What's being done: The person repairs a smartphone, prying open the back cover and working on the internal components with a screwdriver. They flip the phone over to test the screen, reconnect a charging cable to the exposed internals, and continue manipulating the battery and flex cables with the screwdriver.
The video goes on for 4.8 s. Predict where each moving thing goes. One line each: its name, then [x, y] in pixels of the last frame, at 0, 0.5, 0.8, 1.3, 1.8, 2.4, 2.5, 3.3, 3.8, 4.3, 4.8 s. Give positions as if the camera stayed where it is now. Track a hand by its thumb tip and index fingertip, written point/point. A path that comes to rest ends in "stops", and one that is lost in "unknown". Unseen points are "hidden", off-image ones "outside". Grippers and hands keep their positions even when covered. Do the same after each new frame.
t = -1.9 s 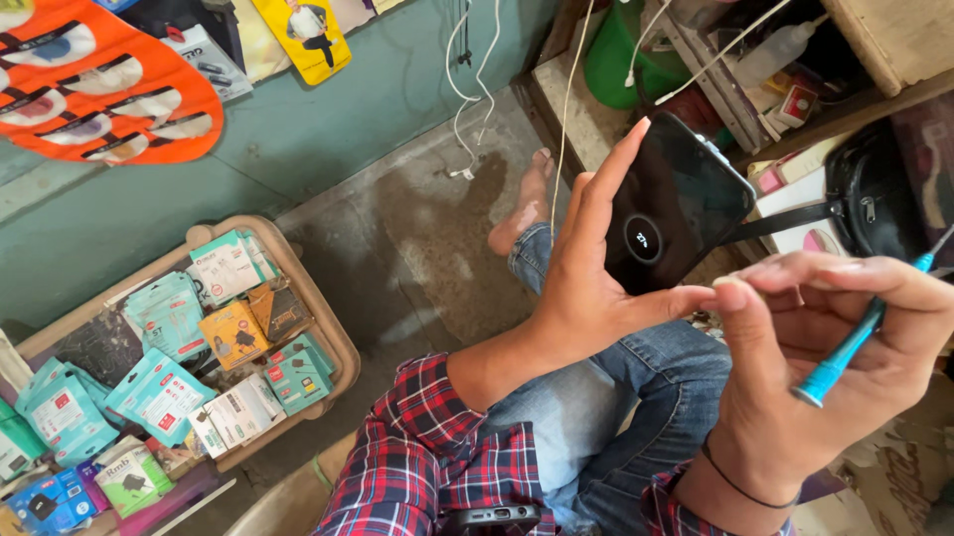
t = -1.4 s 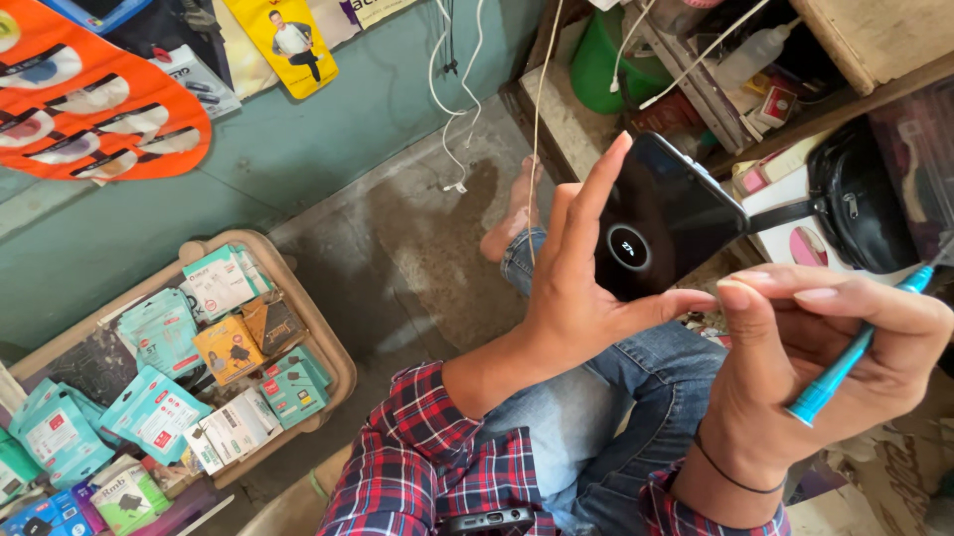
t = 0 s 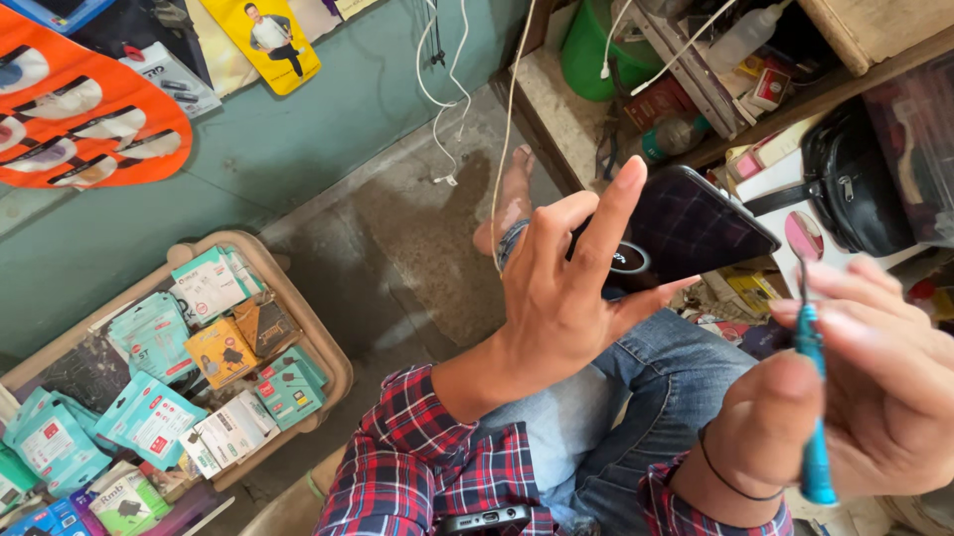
black smartphone with open back: [678, 231] [684, 240] [686, 241] [683, 253] [686, 255] [688, 256] [689, 256] [685, 247] stops
blue precision screwdriver: [811, 372] [857, 380] [860, 379] [876, 373] [880, 371] [888, 366] [898, 378] [901, 355] [857, 362] [853, 360] [863, 353]
left hand: [688, 281]/[624, 183] [681, 288]/[634, 186] [681, 283]/[640, 189] [662, 297]/[648, 205] [656, 294]/[653, 213] [654, 299]/[652, 219] [652, 295]/[661, 213] [660, 288]/[653, 200] stops
right hand: [844, 391]/[846, 314] [827, 328]/[839, 322] [840, 336]/[844, 326] [849, 344]/[846, 336] [844, 331]/[846, 337] [875, 346]/[866, 329] [884, 348]/[872, 320] [947, 483]/[877, 340] [935, 435]/[875, 322] [930, 405]/[881, 317] [926, 378]/[894, 309]

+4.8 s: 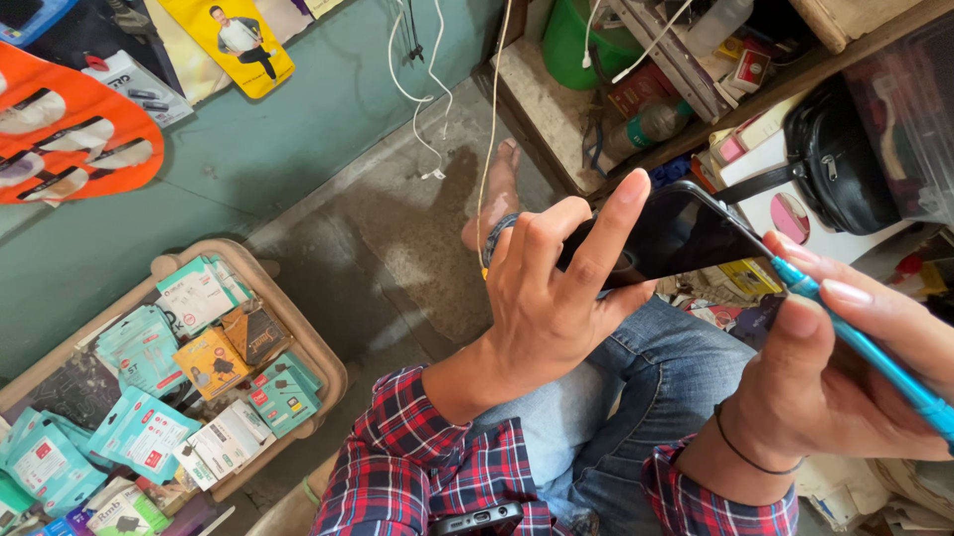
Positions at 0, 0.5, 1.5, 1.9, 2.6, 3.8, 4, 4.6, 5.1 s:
black smartphone with open back: [671, 235] [671, 232] [588, 167] [569, 170] [634, 142] [613, 197] [616, 195] [635, 210] [609, 192]
blue precision screwdriver: [850, 333] [874, 320] [702, 267] [675, 262] [728, 261] [745, 278] [729, 268] [759, 296] [827, 327]
left hand: [645, 272]/[633, 195] [646, 271]/[636, 185] [649, 245]/[540, 114] [582, 196]/[529, 107] [640, 276]/[556, 120] [540, 289]/[659, 174] [540, 295]/[655, 180] [560, 308]/[635, 231] [540, 283]/[654, 172]
right hand: [911, 355]/[879, 287] [893, 330]/[884, 286] [633, 274]/[663, 252] [581, 295]/[631, 241] [657, 260]/[699, 241] [613, 283]/[669, 258] [608, 255]/[654, 247] [623, 266]/[672, 261] [651, 305]/[737, 284]

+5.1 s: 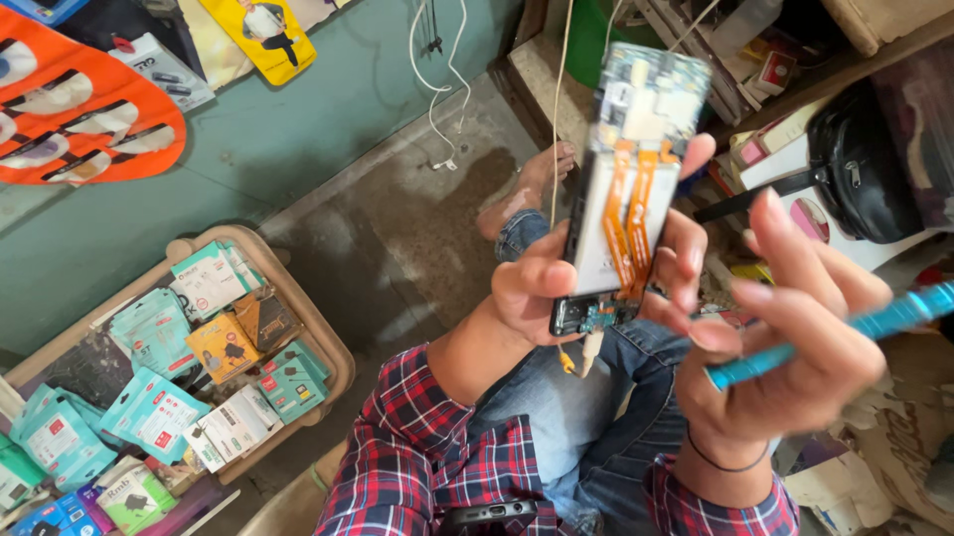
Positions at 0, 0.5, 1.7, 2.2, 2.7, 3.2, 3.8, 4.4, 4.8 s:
black smartphone with open back: [629, 191] [585, 173] [591, 187] [590, 185] [592, 189] [600, 192] [595, 199] [596, 194] [594, 191]
blue precision screwdriver: [850, 333] [757, 379] [776, 388] [804, 401] [753, 398] [746, 409] [894, 523] [812, 379] [744, 383]
left hand: [556, 279]/[675, 172] [529, 247]/[647, 122] [537, 269]/[651, 133] [537, 260]/[649, 138] [545, 267]/[652, 137] [548, 274]/[658, 144] [551, 280]/[656, 143] [549, 272]/[657, 140] [544, 272]/[657, 139]
right hand: [669, 305]/[758, 287] [615, 315]/[655, 338] [633, 318]/[675, 342] [653, 323]/[696, 354] [624, 325]/[660, 358] [641, 344]/[659, 366] [801, 490]/[798, 399] [706, 400]/[722, 366] [634, 397]/[665, 368]

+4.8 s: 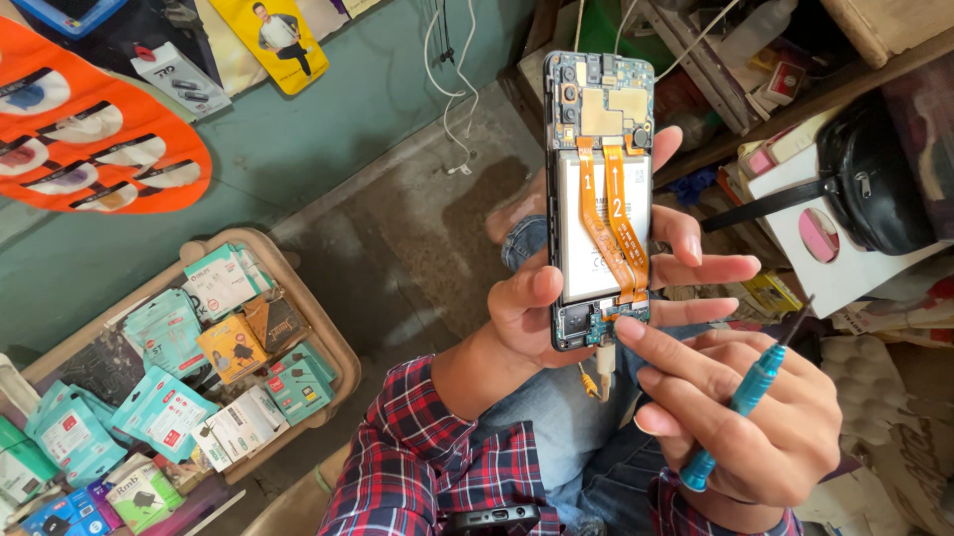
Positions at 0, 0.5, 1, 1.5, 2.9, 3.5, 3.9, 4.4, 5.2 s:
black smartphone with open back: [599, 199] [604, 202] [610, 208] [619, 217] [614, 222] stops
blue precision screwdriver: [748, 393] [743, 393] [737, 391] [754, 415] [788, 451] [772, 445] [808, 452] [786, 451] [782, 457]
left hand: [548, 278]/[663, 148] [547, 286]/[664, 153] [554, 299]/[671, 155] [548, 312]/[689, 165] [529, 313]/[657, 166] [537, 318]/[673, 167] [528, 310]/[695, 175] [529, 308]/[694, 168] [534, 309]/[683, 174]
right hand: [636, 405]/[668, 377] [630, 401]/[661, 372] [622, 407]/[651, 372] [606, 399]/[660, 382] [630, 388]/[672, 391] [627, 383]/[669, 387] [626, 383]/[664, 366] [626, 377]/[673, 387] [629, 388]/[677, 399]

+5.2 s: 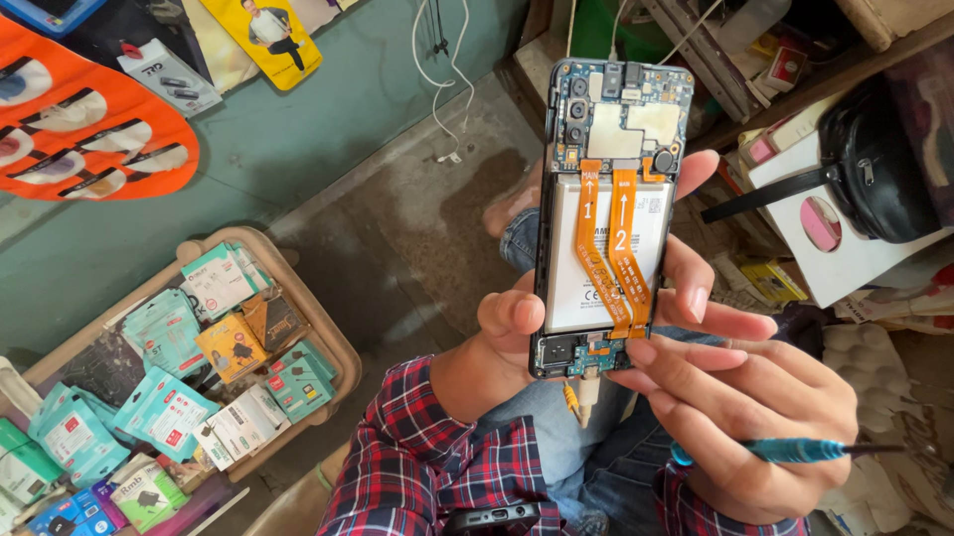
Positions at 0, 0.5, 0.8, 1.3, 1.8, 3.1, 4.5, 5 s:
blue precision screwdriver: [784, 451] [790, 448] [791, 452] [788, 470] [784, 466] [804, 453] [778, 432] [772, 424]
left hand: [530, 307]/[682, 165] [530, 310]/[691, 179] [528, 312]/[689, 179] [528, 319]/[693, 181] [533, 313]/[690, 178] [539, 324]/[700, 178] [536, 317]/[692, 182] [548, 317]/[702, 168]
right hand: [629, 383]/[677, 394] [632, 377]/[682, 388] [629, 378]/[682, 387] [631, 377]/[676, 392] [641, 386]/[680, 396] [649, 389]/[692, 396] [630, 372]/[670, 382] [623, 368]/[667, 379]

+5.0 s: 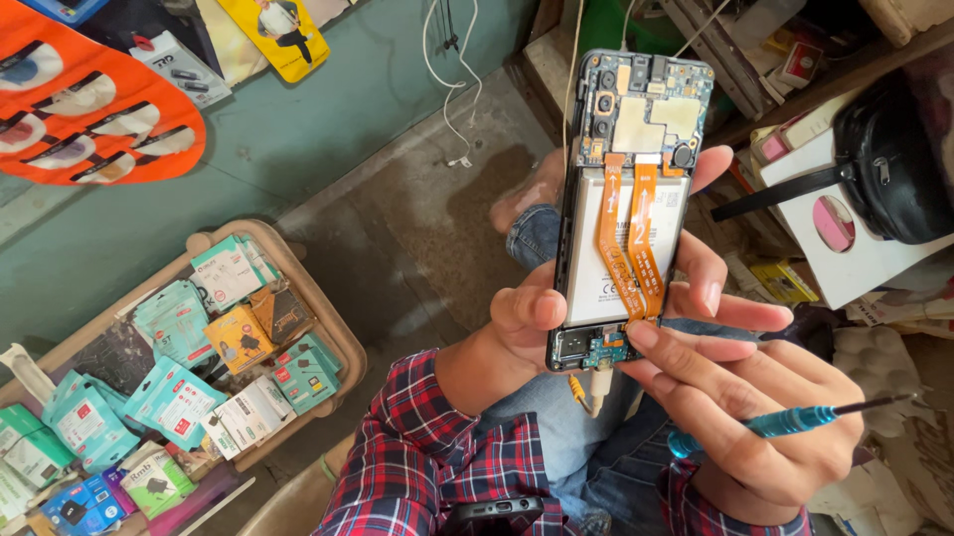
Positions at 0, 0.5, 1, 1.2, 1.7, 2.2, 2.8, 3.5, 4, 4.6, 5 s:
black smartphone with open back: [628, 211] [670, 238] [685, 256] [685, 256] [691, 264] [644, 215] [605, 198] [601, 202] [595, 194] [671, 171] [679, 179]
blue precision screwdriver: [778, 424] [854, 405] [810, 376] [820, 374] [842, 372] [877, 423] [761, 394] [777, 410] [791, 384] [858, 326] [859, 310]
left hand: [552, 311]/[712, 164] [598, 358]/[716, 202] [611, 386]/[704, 260] [613, 381]/[724, 229] [613, 392]/[725, 251] [577, 319]/[708, 175] [539, 286]/[673, 147] [536, 293]/[677, 147] [560, 287]/[651, 131] [689, 286]/[601, 131] [684, 291]/[610, 131]
right hand: [628, 365]/[672, 377] [671, 385]/[738, 376] [639, 363]/[700, 351] [650, 367]/[717, 345] [687, 370]/[759, 340] [726, 375]/[811, 351] [622, 330]/[671, 362] [634, 343]/[678, 351] [637, 335]/[700, 329] [932, 407]/[835, 286] [890, 332]/[822, 288]

